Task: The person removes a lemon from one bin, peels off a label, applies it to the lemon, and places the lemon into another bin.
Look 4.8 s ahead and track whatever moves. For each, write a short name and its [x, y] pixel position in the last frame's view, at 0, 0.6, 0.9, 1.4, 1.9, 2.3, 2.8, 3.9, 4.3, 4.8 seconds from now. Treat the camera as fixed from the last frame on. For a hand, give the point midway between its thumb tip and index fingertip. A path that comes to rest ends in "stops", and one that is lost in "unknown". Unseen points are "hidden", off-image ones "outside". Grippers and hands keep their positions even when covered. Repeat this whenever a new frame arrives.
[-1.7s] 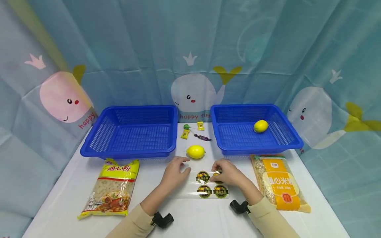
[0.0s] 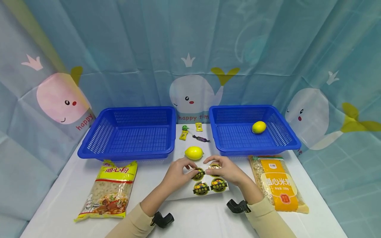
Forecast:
round black and gold sticker: [198, 174] [197, 174] [198, 174] [197, 176] [197, 177] [198, 176] [195, 168] [186, 176] [184, 171] [183, 170]
left hand: [194, 171] [192, 172] [192, 171] [193, 174] [193, 174] [192, 173] [187, 169] [179, 174] [180, 171] [179, 171]
right hand: [201, 169] [200, 169] [200, 169] [201, 170] [201, 171] [201, 170] [202, 171] [197, 160] [191, 152] [190, 153]

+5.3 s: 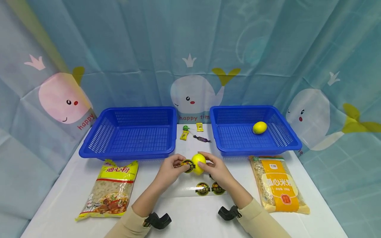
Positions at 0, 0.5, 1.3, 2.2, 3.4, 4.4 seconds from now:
round black and gold sticker: [188, 166] [191, 167] [192, 167] [198, 166] [199, 165] [202, 165]
left hand: [185, 166] [189, 166] [190, 167] [191, 169] [191, 167] [194, 164]

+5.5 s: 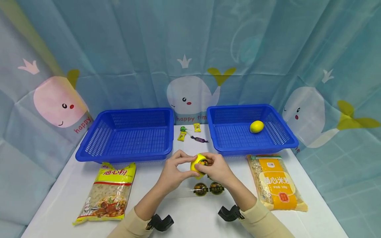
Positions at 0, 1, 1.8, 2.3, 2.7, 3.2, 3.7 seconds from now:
yellow lemon: [199, 165] [196, 166] [198, 160] [197, 159] [197, 158] [204, 152] [225, 140]
round black and gold sticker: [203, 164] [195, 163] [197, 158] [196, 156] [196, 155] [204, 150] [226, 136]
left hand: [194, 166] [186, 160] [195, 161] [193, 159] [194, 158] [202, 152] [222, 139]
right hand: [191, 163] [194, 161] [211, 151] [266, 128] [288, 131] [287, 136] [287, 136]

